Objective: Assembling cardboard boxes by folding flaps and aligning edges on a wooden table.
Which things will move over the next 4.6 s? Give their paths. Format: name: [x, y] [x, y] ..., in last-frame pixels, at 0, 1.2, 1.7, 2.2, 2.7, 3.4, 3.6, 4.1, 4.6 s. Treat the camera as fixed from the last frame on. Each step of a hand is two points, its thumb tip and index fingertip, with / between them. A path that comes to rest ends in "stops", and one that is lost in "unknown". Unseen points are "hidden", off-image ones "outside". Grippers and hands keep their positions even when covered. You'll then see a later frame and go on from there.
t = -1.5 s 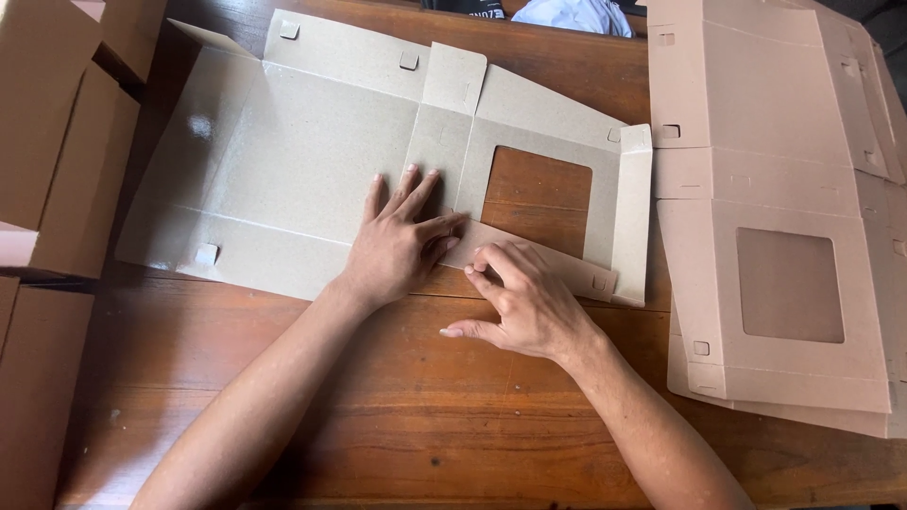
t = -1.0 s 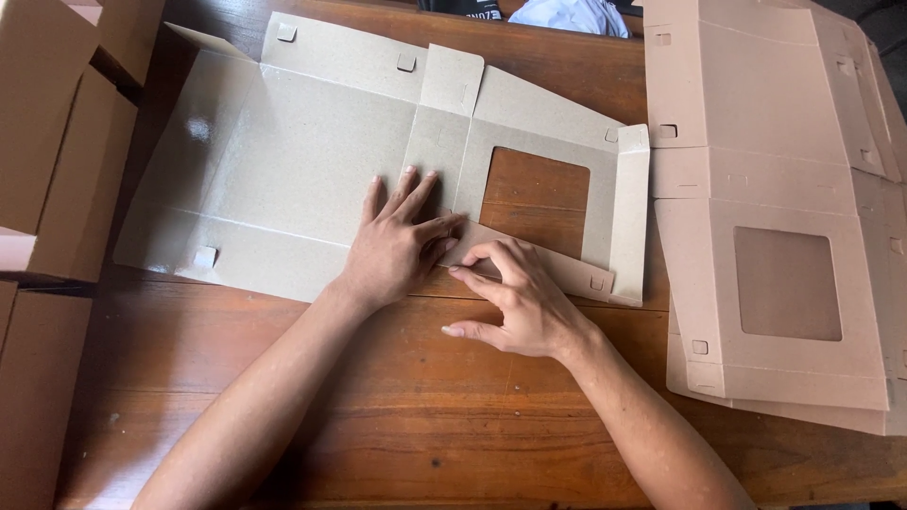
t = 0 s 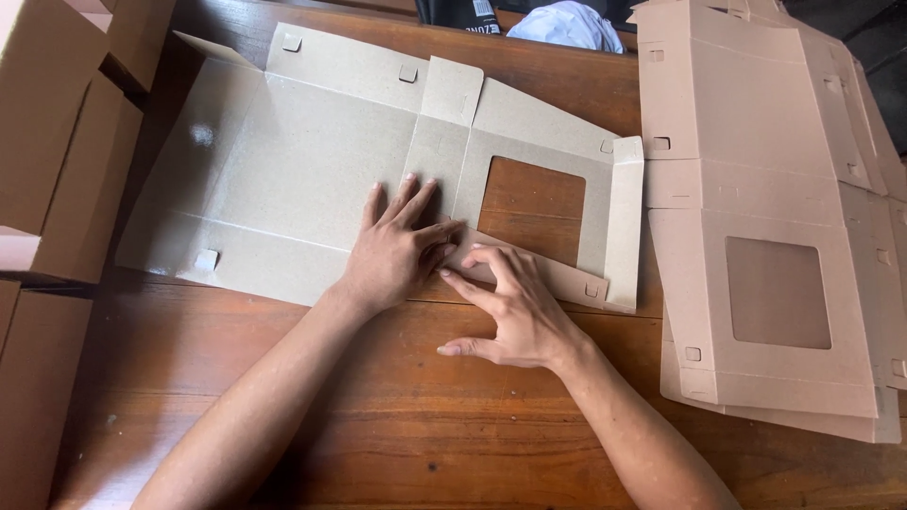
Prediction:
left hand: [450, 250]/[457, 228] [463, 257]/[458, 228] [468, 281]/[461, 226] stops
right hand: [442, 357]/[443, 275] [465, 323]/[469, 284] [476, 320]/[481, 286] [491, 319]/[493, 290] [505, 320]/[506, 294] [523, 320]/[522, 301] [518, 329]/[520, 303] [535, 321]/[535, 306] [545, 320]/[546, 307]

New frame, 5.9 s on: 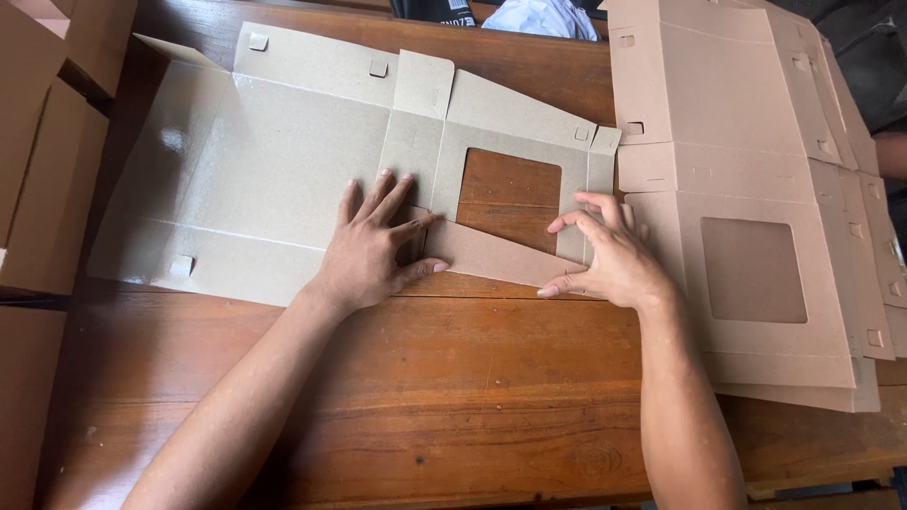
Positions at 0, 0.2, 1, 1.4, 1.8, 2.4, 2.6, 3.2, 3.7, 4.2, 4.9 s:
right hand: [541, 300]/[554, 232] [550, 302]/[557, 234] [559, 305]/[569, 214] [566, 306]/[575, 215] [565, 306]/[578, 210] [546, 296]/[575, 205] [543, 294]/[575, 205] [528, 288]/[569, 206] [508, 273]/[550, 211] [488, 281]/[518, 220] [505, 283]/[521, 215]

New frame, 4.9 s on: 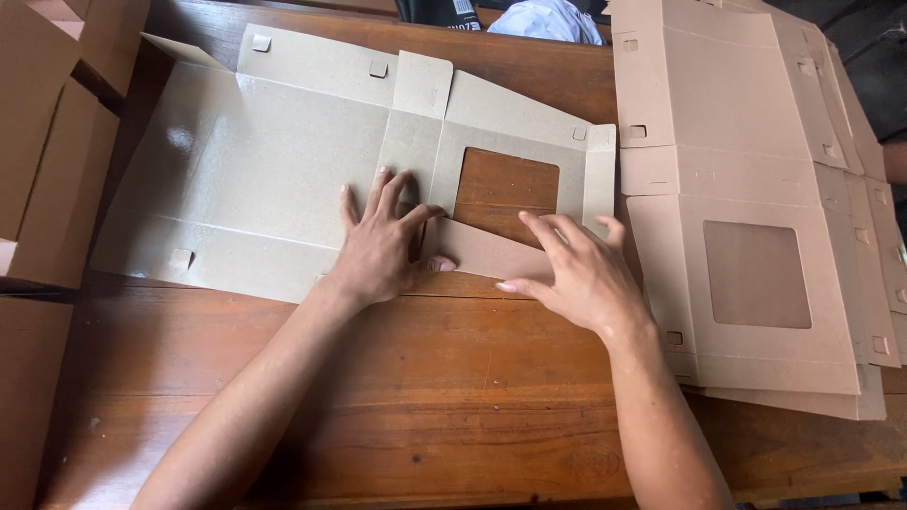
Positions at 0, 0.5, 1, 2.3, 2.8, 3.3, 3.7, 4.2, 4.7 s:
left hand: [454, 269]/[440, 216] [458, 270]/[443, 216] [454, 272]/[441, 217] [468, 280]/[476, 254] [468, 274]/[476, 249] [465, 274]/[472, 250] [464, 273]/[473, 249] [463, 274]/[473, 249] [455, 264]/[467, 244]
right hand: [504, 284]/[521, 216] [448, 336]/[466, 275] [459, 334]/[469, 280] [575, 273]/[597, 252] [590, 259]/[615, 204] [584, 278]/[583, 255] [575, 278]/[586, 247] [564, 280]/[578, 239] [558, 275]/[573, 230]

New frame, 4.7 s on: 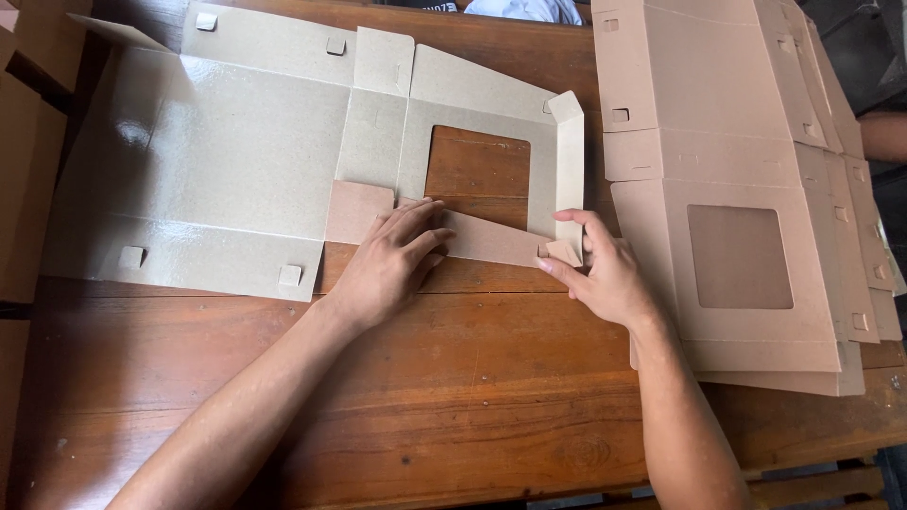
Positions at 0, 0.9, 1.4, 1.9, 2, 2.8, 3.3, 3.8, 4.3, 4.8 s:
left hand: [439, 259]/[450, 238] [416, 230]/[412, 184] [418, 233]/[416, 189] [419, 234]/[415, 192] [419, 234]/[415, 192] [420, 236]/[417, 192] [422, 238]/[417, 193] [422, 235]/[418, 192] [421, 238]/[419, 193] [437, 242]/[438, 200]
right hand: [545, 265]/[558, 219] [573, 224]/[567, 258] [585, 215]/[570, 253] [607, 209]/[575, 261] [607, 209]/[574, 260] [587, 214]/[556, 252] [576, 218]/[552, 256] [590, 213]/[564, 257] [618, 208]/[566, 260] [570, 219]/[536, 255]

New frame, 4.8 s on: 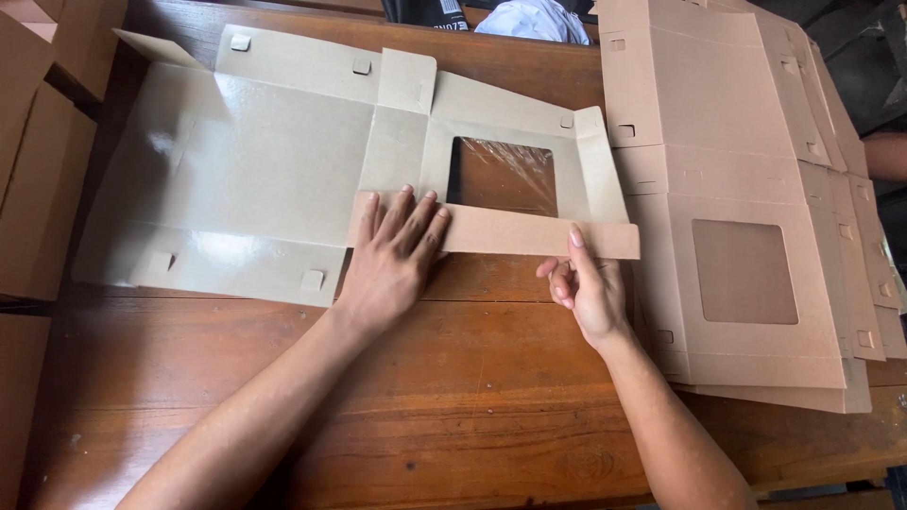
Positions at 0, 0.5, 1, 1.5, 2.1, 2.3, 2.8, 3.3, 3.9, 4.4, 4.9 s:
cardboard box blank with window, pale inner side: [364, 173] [370, 180] [382, 181] [386, 183] [385, 186] [376, 182] [373, 185] [392, 195] [404, 200] [417, 196] [459, 183]
left hand: [444, 251]/[446, 211] [430, 259]/[450, 220] [409, 250]/[423, 206] [425, 247]/[434, 206] [431, 247]/[440, 209] [426, 243]/[433, 202] [422, 241]/[427, 200] [446, 259]/[444, 215] [460, 269]/[454, 221] [460, 282]/[447, 220] [346, 233]/[323, 195]
right hand: [575, 232]/[540, 266] [600, 226]/[551, 274] [625, 219]/[558, 264] [592, 225]/[545, 262] [524, 226]/[496, 262] [516, 221]/[488, 258] [474, 220]/[457, 258] [452, 250]/[444, 280] [446, 253]/[444, 291] [470, 241]/[463, 278] [532, 213]/[519, 239]

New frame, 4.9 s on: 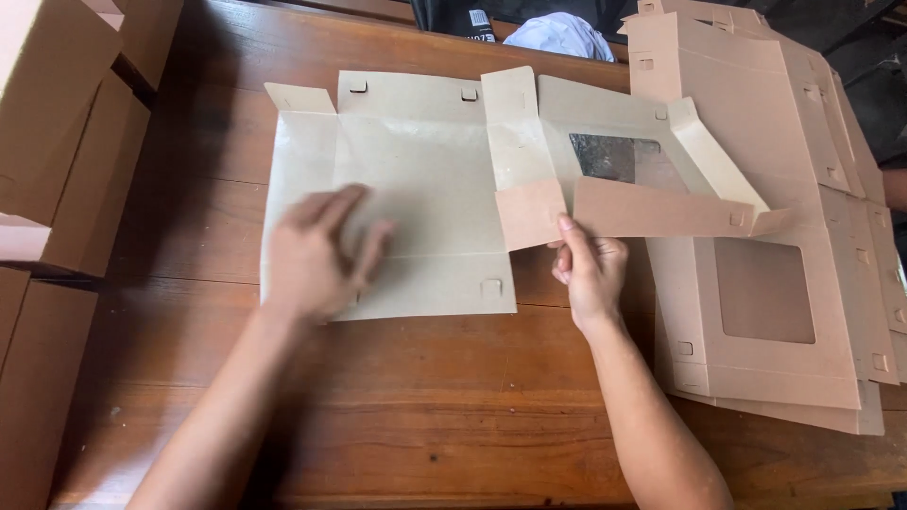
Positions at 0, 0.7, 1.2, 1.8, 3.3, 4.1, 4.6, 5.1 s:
cardboard box blank with window, pale inner side: [493, 187] [545, 185] [543, 173] [504, 180] [523, 183] [532, 180] [511, 194] [503, 197]
left hand: [387, 229]/[367, 191] [376, 267]/[333, 173] [376, 238]/[360, 192] [359, 228]/[367, 229] [384, 243]/[382, 244] [392, 285]/[371, 225] [450, 364]/[427, 241] [423, 332]/[409, 243]
right hand: [563, 220]/[548, 244] [664, 199]/[636, 220] [617, 218]/[663, 206] [509, 315]/[529, 246] [526, 265]/[499, 247] [529, 261]/[503, 247] [473, 294]/[448, 282] [450, 350]/[475, 247]

